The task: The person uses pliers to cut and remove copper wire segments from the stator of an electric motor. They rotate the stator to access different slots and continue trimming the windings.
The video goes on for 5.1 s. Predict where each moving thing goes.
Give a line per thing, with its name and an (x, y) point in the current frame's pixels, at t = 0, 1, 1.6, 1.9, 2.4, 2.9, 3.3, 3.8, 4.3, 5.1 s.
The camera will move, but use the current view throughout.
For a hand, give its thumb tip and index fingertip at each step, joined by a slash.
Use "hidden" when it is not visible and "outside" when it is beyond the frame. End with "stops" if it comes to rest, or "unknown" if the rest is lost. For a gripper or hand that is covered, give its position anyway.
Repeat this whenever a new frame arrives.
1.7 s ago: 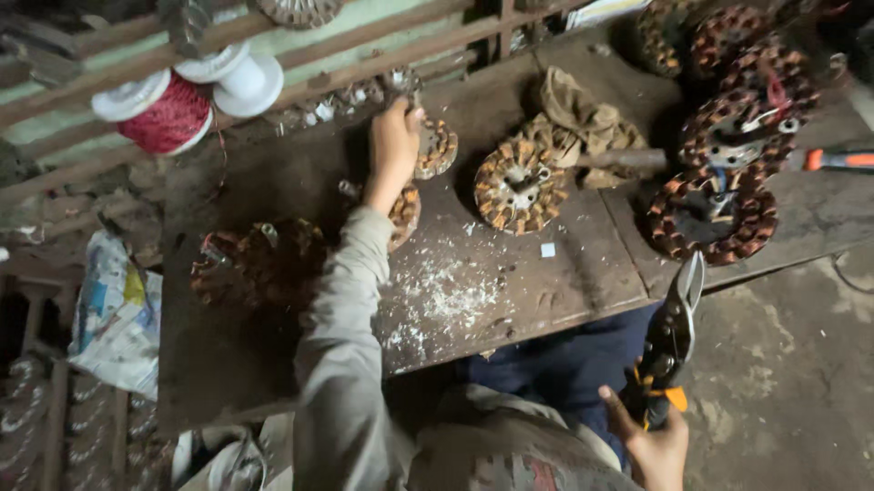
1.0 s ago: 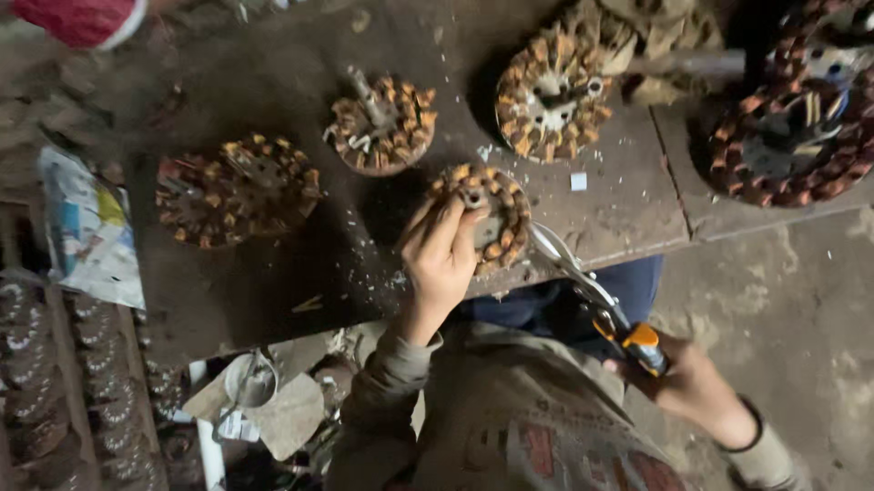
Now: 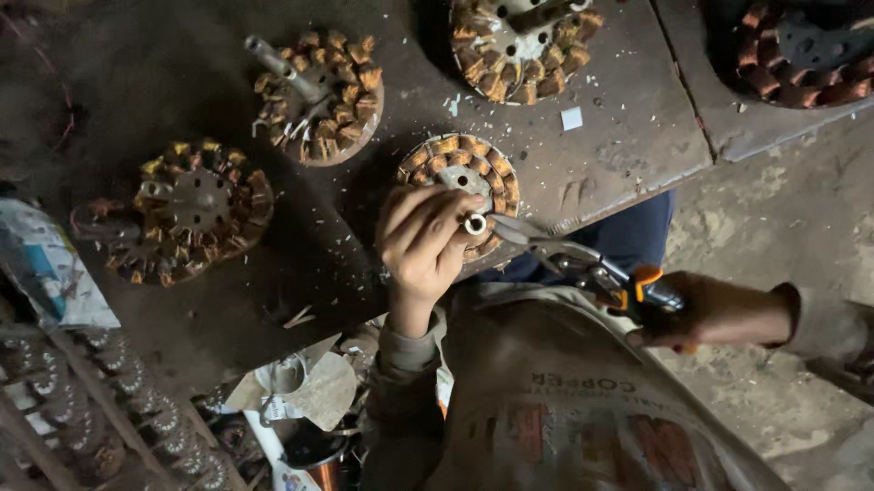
small copper-wound stator with shaft: (459, 195) (470, 191) (475, 185) (473, 179) (457, 172) (450, 176) (445, 176) (454, 179) (458, 180) (433, 176)
cutting pliers with orange and black handles: (590, 269) (573, 283) (579, 263) (567, 267) (585, 291) (588, 293) (562, 285) (563, 284) (549, 273) (570, 279)
left hand: (478, 216)/(471, 195) (487, 223)/(480, 198) (490, 229)/(483, 197) (476, 207)/(471, 188) (468, 206)/(457, 189) (457, 205)/(451, 193) (453, 204)/(443, 192) (456, 208)/(451, 192) (458, 208)/(455, 193) (449, 203)/(435, 187)
right hand: (636, 346)/(640, 323) (615, 356)/(598, 317) (620, 334)/(607, 302) (606, 345)/(590, 316) (625, 359)/(610, 319) (633, 368)/(619, 338) (602, 346)/(576, 304) (596, 350)/(591, 335) (572, 340)/(553, 315) (611, 349)/(605, 327)

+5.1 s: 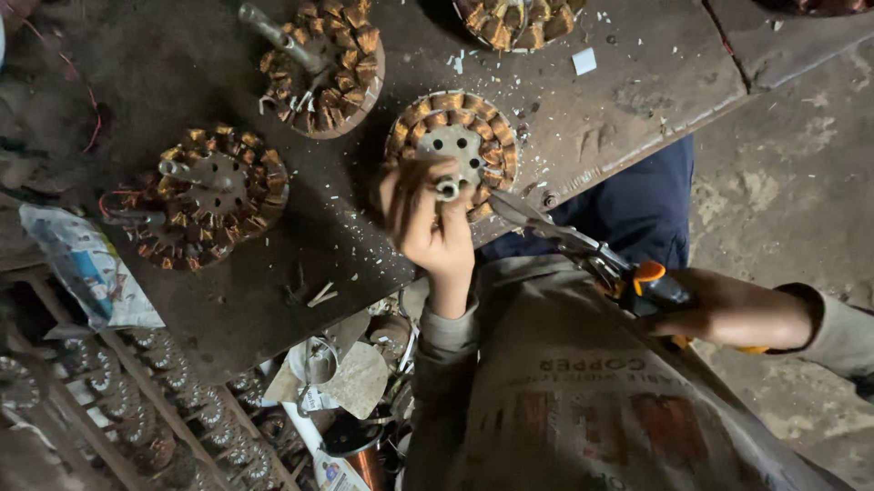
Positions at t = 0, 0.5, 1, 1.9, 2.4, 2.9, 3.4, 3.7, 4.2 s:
cutting pliers with orange and black handles: (601, 259) (574, 255) (592, 252) (575, 247) (585, 262) (568, 255) (566, 255) (568, 255) (570, 244)
right hand: (649, 329)/(641, 308) (609, 315)/(592, 287) (633, 310)/(615, 278) (608, 306)/(599, 285) (629, 327)/(601, 291) (597, 307)/(587, 283) (601, 313)/(587, 283) (617, 323)/(592, 300) (614, 310)/(607, 297)

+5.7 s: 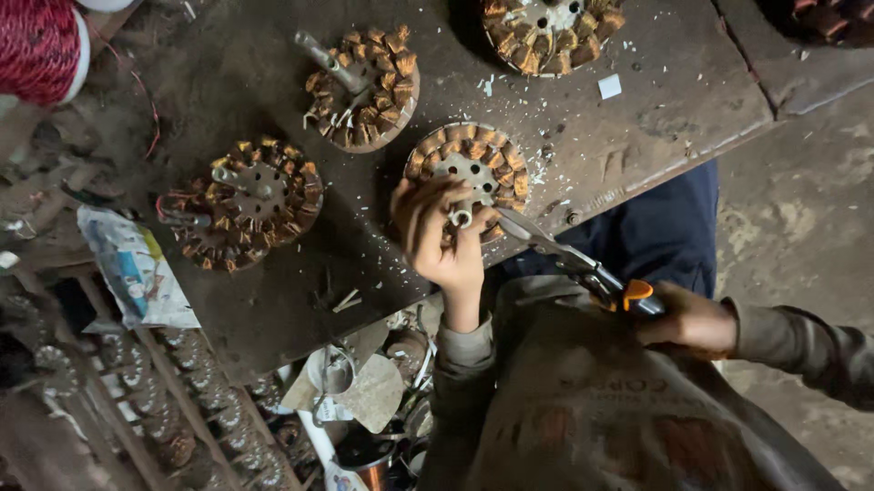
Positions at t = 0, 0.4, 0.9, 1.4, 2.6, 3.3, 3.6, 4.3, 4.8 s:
small copper-wound stator with shaft: (466, 181) (466, 179) (467, 183) (461, 181) (438, 183) (450, 186) (456, 173) (438, 185) (434, 187)
cutting pliers with orange and black handles: (591, 273) (596, 275) (579, 276) (596, 280) (568, 265) (567, 267) (568, 254) (592, 280) (582, 258)
left hand: (488, 200)/(464, 194) (487, 200)/(464, 193) (484, 199)/(465, 192) (481, 196)/(451, 198) (459, 195)/(438, 210) (465, 202)/(440, 214) (470, 196)/(443, 207) (451, 200)/(446, 195) (443, 200)/(438, 192)
right hand: (634, 338)/(619, 320) (635, 334)/(620, 308) (622, 335)/(613, 309) (652, 351)/(612, 313) (618, 332)/(593, 308) (604, 325)/(599, 304) (609, 325)/(598, 298) (639, 348)/(615, 310) (626, 320)/(632, 310)

